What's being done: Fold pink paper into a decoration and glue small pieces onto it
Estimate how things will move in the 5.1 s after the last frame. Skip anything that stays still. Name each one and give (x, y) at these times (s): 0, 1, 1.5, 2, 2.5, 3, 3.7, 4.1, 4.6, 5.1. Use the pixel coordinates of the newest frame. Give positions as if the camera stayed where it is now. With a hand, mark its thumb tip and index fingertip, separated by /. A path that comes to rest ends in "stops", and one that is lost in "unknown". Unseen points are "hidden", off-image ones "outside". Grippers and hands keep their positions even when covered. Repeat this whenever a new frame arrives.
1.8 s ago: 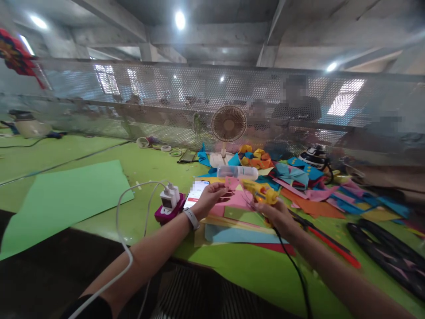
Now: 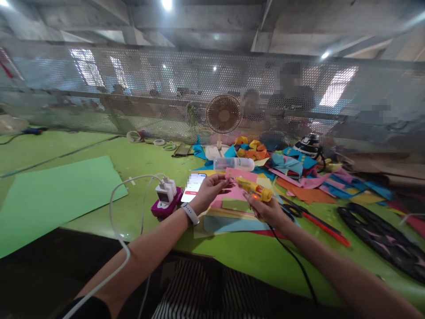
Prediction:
yellow hot glue gun: (256, 189) (255, 190) (256, 189) (256, 189) (299, 186) (360, 223) (368, 232) stops
folded pink paper decoration: (231, 176) (231, 176) (231, 176) (232, 176) (235, 172) (234, 169) (231, 166) (229, 166) stops
metal tweezers: hidden hidden hidden hidden (256, 197) (256, 197) (253, 194) (265, 182) (265, 177) (249, 182)
left hand: (230, 181)/(231, 180) (230, 180)/(230, 180) (230, 180)/(230, 180) (231, 181)/(231, 180) (227, 177)/(227, 176) (226, 175)/(224, 172) (223, 172)/(222, 171) (221, 171)/(220, 172) (220, 172)/(218, 172) (217, 173)/(215, 171)
right hand: (244, 198)/(251, 205) (243, 197)/(250, 204) (243, 196)/(249, 204) (243, 197)/(249, 204) (294, 195)/(303, 192) (359, 231)/(367, 230) (259, 207)/(268, 208) (272, 183)/(271, 180) (263, 171)/(268, 176) (249, 179)/(246, 182)

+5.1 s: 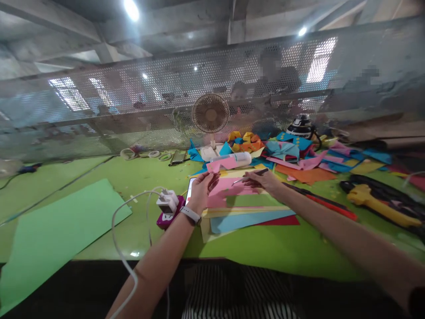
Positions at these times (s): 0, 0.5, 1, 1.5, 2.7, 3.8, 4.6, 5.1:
folded pink paper decoration: (222, 164) (224, 167) (225, 167) (225, 168) (225, 168) (225, 171) (230, 174) (231, 174)
left hand: (214, 174)/(212, 173) (217, 175)/(215, 174) (218, 176)/(216, 174) (218, 177)/(216, 175) (218, 176)/(217, 175) (218, 178)/(216, 178) (221, 181)/(220, 180) (223, 181)/(221, 180)
right hand: (247, 173)/(245, 177) (241, 179)/(239, 180) (242, 177)/(239, 179) (242, 176)/(239, 179) (242, 178)/(239, 181) (244, 173)/(241, 175) (241, 180)/(237, 179) (240, 182)/(237, 180)

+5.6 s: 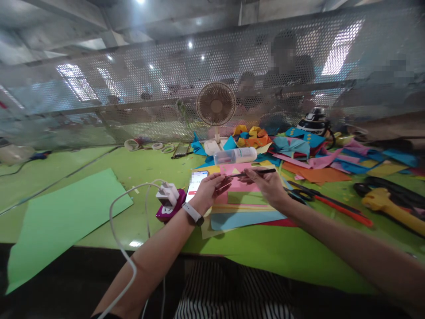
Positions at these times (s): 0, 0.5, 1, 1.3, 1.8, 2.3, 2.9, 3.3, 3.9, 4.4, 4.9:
metal tweezers: (254, 173) (255, 172) (259, 166) stops
right hand: (247, 172)/(244, 173) (248, 170)/(245, 172) (256, 163)/(252, 164) (256, 163)/(252, 165) (256, 164)/(252, 165) (255, 165)/(251, 166) (256, 164)/(252, 165) (256, 163)/(252, 165) (256, 164)/(252, 166) (257, 162)/(253, 164) (258, 161)/(254, 165)

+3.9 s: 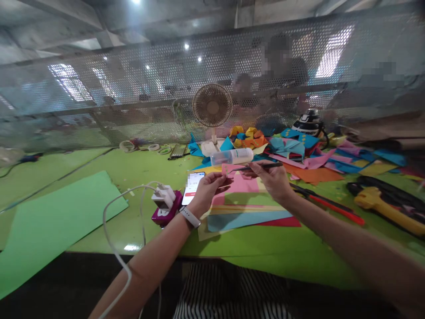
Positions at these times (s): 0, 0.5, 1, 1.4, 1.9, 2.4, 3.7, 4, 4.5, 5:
folded pink paper decoration: (234, 169) (234, 169) (234, 169) (234, 169) (235, 170) (234, 170) (235, 170) (235, 170) (236, 171) (243, 179)
left hand: (226, 177)/(226, 177) (226, 177)/(226, 176) (226, 177)/(226, 176) (226, 177)/(226, 176) (227, 177)/(227, 176) (226, 176)/(227, 176) (227, 178)/(226, 177) (227, 177)/(226, 178) (229, 179)/(227, 179) (232, 183)/(230, 183)
right hand: (252, 165)/(248, 167) (253, 163)/(249, 165) (254, 162)/(250, 166) (254, 163)/(249, 165) (253, 163)/(249, 165) (254, 162)/(250, 164) (253, 163)/(250, 164) (254, 163)/(250, 164) (254, 163)/(251, 165) (247, 173)/(242, 168)

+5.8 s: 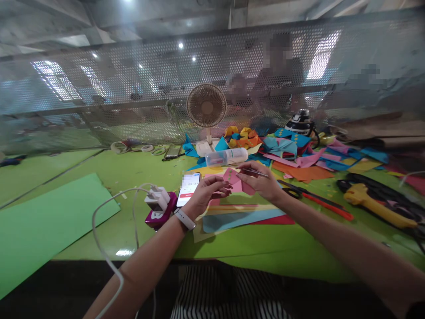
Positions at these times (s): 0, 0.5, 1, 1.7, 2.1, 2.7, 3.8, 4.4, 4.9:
yellow hot glue gun: (370, 202) (370, 202) (370, 202) (370, 202) (370, 202) (370, 202) (370, 202) (365, 194) (362, 190)
folded pink paper decoration: (237, 181) (235, 183) (235, 182) (229, 185) (228, 184) (220, 176) (206, 165) stops
metal tweezers: (251, 172) (249, 175) (250, 176) (246, 179) (245, 180) (251, 171) (246, 180) (255, 192) (255, 192)
left hand: (228, 182)/(228, 184) (228, 183)/(227, 186) (227, 181)/(228, 184) (226, 179)/(227, 180) (224, 177)/(224, 183) (221, 176)/(219, 181) (213, 171)/(211, 169) (214, 172)/(214, 170) (214, 174)/(214, 172)
right hand: (239, 176)/(238, 169) (237, 179)/(235, 174) (236, 179)/(236, 173) (234, 183)/(232, 178) (233, 183)/(232, 177) (239, 174)/(239, 168) (252, 186)/(245, 185) unknown

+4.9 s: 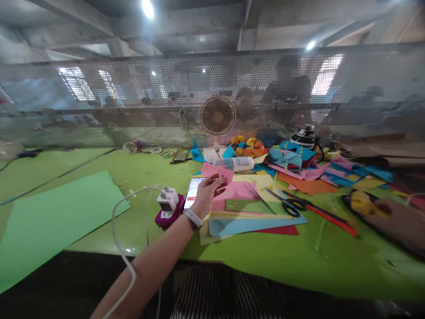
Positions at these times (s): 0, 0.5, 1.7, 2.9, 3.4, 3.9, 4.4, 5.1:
yellow hot glue gun: (367, 205) (266, 177) (255, 185) (255, 185) (254, 186) (254, 186) (253, 187) (264, 180)
left hand: (224, 179)/(223, 177) (224, 179)/(224, 179) (230, 182)/(232, 183) (231, 182)/(233, 182) (230, 182)/(232, 181) (229, 182)/(231, 181) (229, 180)/(230, 181) (227, 179)/(227, 180)
right hand: (360, 208)/(371, 206) (261, 190)/(262, 186) (247, 200)/(255, 199) (247, 198)/(254, 199) (247, 199)/(253, 200) (247, 199)/(255, 200) (248, 201)/(255, 201) (256, 192)/(262, 192)

